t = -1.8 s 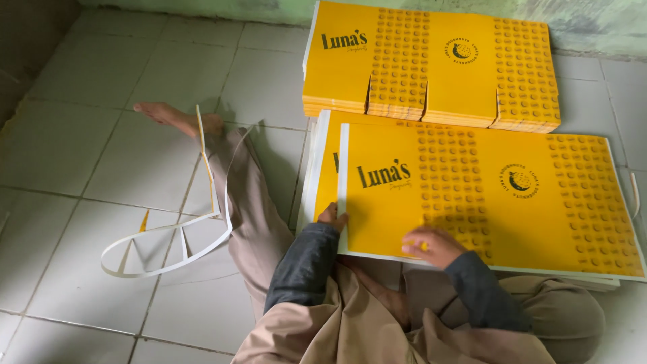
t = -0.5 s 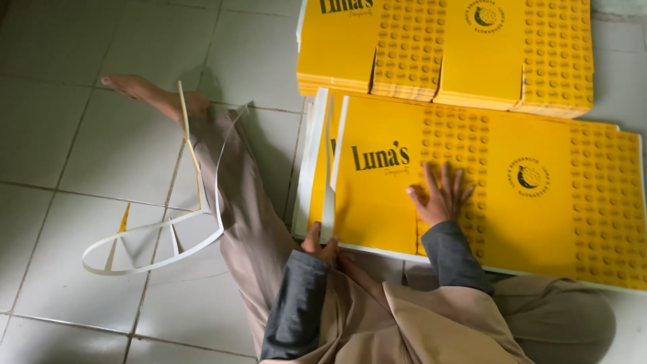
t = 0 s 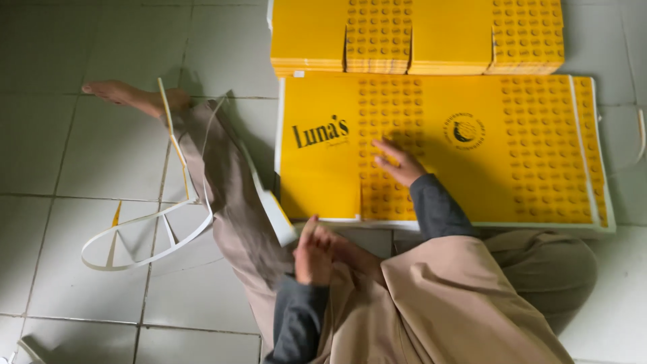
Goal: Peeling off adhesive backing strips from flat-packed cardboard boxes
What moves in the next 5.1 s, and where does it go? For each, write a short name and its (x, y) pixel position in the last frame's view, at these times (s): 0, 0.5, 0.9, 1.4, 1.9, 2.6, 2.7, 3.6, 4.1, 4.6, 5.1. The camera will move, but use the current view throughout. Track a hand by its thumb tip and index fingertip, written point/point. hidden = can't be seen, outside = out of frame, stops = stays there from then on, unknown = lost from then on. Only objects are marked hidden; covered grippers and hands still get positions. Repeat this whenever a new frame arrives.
yellow Luna's flat box: (435, 149) (444, 149) (449, 147) (450, 150) (427, 153) (445, 143) (444, 144) (453, 140) (443, 149) (448, 158) (423, 155)
white paper edge strip: (283, 227) (329, 170) (361, 201) (391, 193) (418, 201) (428, 188) (422, 183) (408, 197) (404, 222) (353, 206) (121, 220)
left hand: (302, 250)/(311, 228) (392, 238)/(369, 208) (399, 258)/(394, 262) (371, 199)/(379, 178) (482, 226)/(492, 203) (498, 219)/(511, 193) (499, 215)/(510, 189) (512, 202)/(519, 174) (504, 205)/(513, 174) (369, 214)/(365, 187) (100, 261)/(106, 281)
right hand: (379, 159)/(376, 141) (428, 194)/(431, 166) (428, 192)/(431, 165) (500, 173)/(496, 155) (587, 217)/(598, 212) (613, 196)/(615, 197) (598, 182)/(610, 180) (559, 210)/(565, 197) (591, 242)/(590, 239) (462, 238)/(458, 210) (548, 205)/(587, 195)

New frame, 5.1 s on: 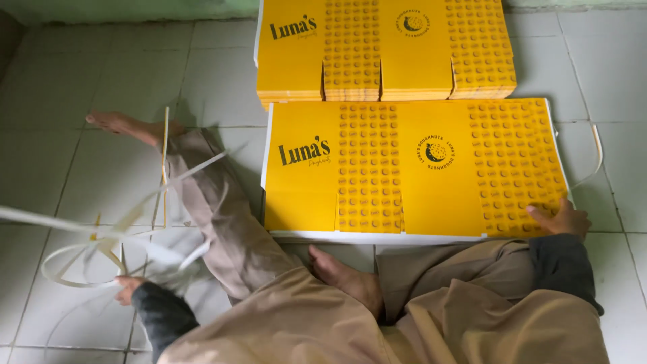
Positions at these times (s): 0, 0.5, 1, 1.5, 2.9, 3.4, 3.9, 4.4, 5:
yellow Luna's flat box: (409, 167) (410, 156) (404, 113) (390, 40) stops
yellow Luna's flat box: hidden hidden (424, 161) (424, 161) (424, 161) (431, 167) (445, 169) (441, 169) (437, 163)
white paper edge strip: (126, 238) (185, 253) stops
white paper edge strip: hidden hidden hidden hidden (301, 227) (295, 232) (305, 238) (296, 219) (298, 208)
left hand: (105, 274)/(110, 295) (282, 199)/(258, 185) (260, 164)/(252, 157) (261, 92)/(249, 88) (304, 199)/(284, 182) (292, 200)/(283, 191) (314, 194)/(306, 187) (280, 190)/(285, 196) (305, 219)/(300, 217)
right hand: (528, 207)/(564, 196) (545, 195)/(556, 189) (561, 147)/(571, 143) (505, 78)/(535, 61) (346, 233)/(339, 203) (350, 231)/(342, 217) (362, 233)/(364, 231) (307, 154)/(308, 133) (329, 161)/(325, 139)

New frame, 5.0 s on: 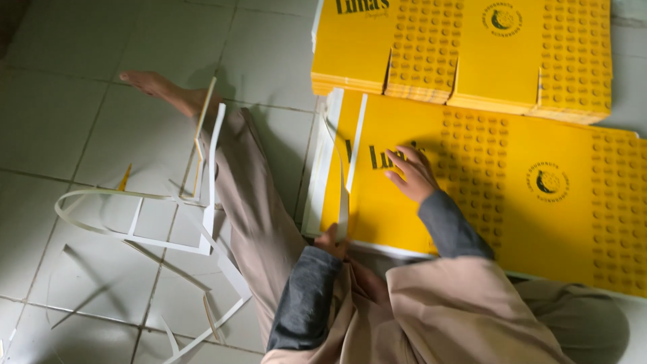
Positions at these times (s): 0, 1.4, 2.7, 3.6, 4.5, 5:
yellow Luna's flat box: (500, 192) (465, 178) (437, 175) (422, 174) (431, 179) (437, 174)
white paper edge strip: (343, 217) (365, 239) (391, 231) (394, 194) (378, 246) (381, 246)
left hand: (344, 226)/(337, 222) (423, 265)/(432, 262) (488, 256)/(492, 269) (473, 193)/(488, 191) (549, 254)/(563, 229) (548, 255)/(562, 230)
right hand: (386, 172)/(385, 147) (454, 225)/(445, 210) (511, 263)/(508, 258) (571, 263)/(575, 257) (593, 234)/(603, 237) (587, 193)/(608, 194)

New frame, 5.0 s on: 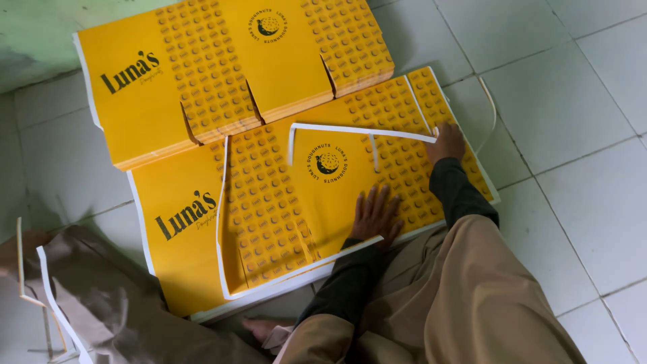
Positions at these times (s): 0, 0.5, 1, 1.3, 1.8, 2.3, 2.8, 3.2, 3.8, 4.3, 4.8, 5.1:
yellow Luna's flat box: (295, 190) (295, 185) (294, 188) (309, 185) (303, 187) (299, 191) (299, 191) (288, 188) (249, 89) (236, 50) (243, 64) (243, 64)
white paper edge strip: (303, 269) (304, 272) (306, 267) (301, 256) (90, 290) outside outside stops
left hand: (403, 222)/(400, 195) (403, 219)/(399, 191) (389, 219)/(389, 196) (314, 250)/(303, 230) (104, 251)/(88, 244) outside/(58, 362) (173, 286)/(159, 285) (143, 306)/(134, 305) (127, 190)/(114, 186) (118, 145)/(106, 142) (164, 186)/(132, 180) (224, 258)/(194, 249)
right hand: (424, 139)/(438, 131) (425, 126)/(432, 125) (428, 129)/(433, 120) (321, 245)/(300, 224) (399, 205)/(406, 176) (436, 201)/(468, 191) (432, 204)/(458, 202) (461, 195)/(472, 188) (397, 84)/(404, 82) (386, 57)/(390, 53) (368, 93)/(384, 79) (287, 219)/(278, 201)

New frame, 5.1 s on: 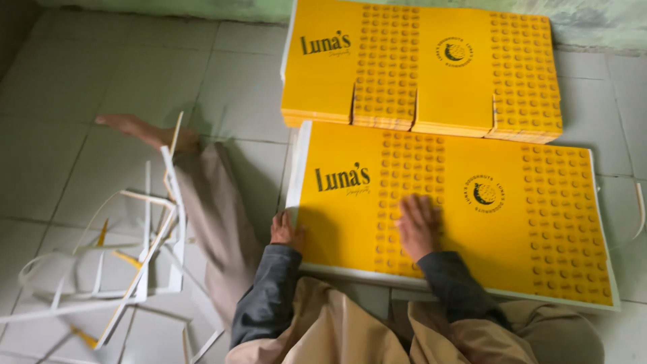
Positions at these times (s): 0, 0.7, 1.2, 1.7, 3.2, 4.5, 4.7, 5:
yellow Luna's flat box: (450, 210) (443, 214) (447, 210) (479, 220) (437, 208) (427, 201) (427, 201) (417, 196)
white paper edge strip: (308, 267) (310, 256) (299, 243) (345, 282) (294, 314) (403, 242) (422, 238) (414, 253)
left hand: (309, 229)/(288, 208) (294, 217)/(286, 206) (293, 215)/(285, 206) (342, 219)/(336, 219) (287, 310)/(299, 303) (421, 241)/(433, 227) (456, 248)/(467, 231) (509, 281)/(508, 253)
right hand: (401, 222)/(403, 202) (345, 272)/(342, 255) (365, 257)/(351, 247) (363, 242)/(358, 226) (350, 236)/(352, 206) (599, 230)/(602, 217) (586, 278)/(597, 259) (557, 285)/(564, 279)

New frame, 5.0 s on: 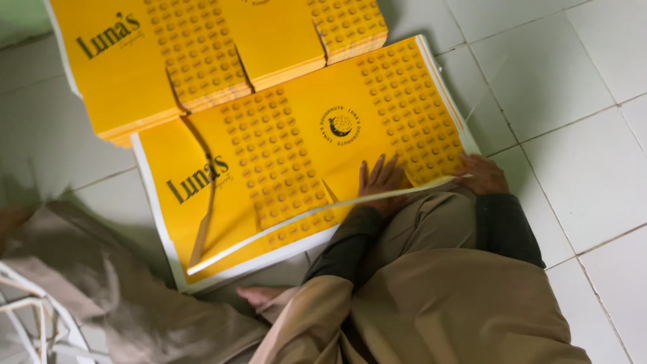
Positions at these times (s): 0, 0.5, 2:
white paper edge strip: (339, 204) (373, 188) (338, 137)
left hand: (411, 195)/(403, 169) (410, 195)/(405, 164) (412, 176)/(408, 144)
right hand: (454, 176)/(456, 168) (514, 111)/(504, 107) (442, 95)/(450, 94)

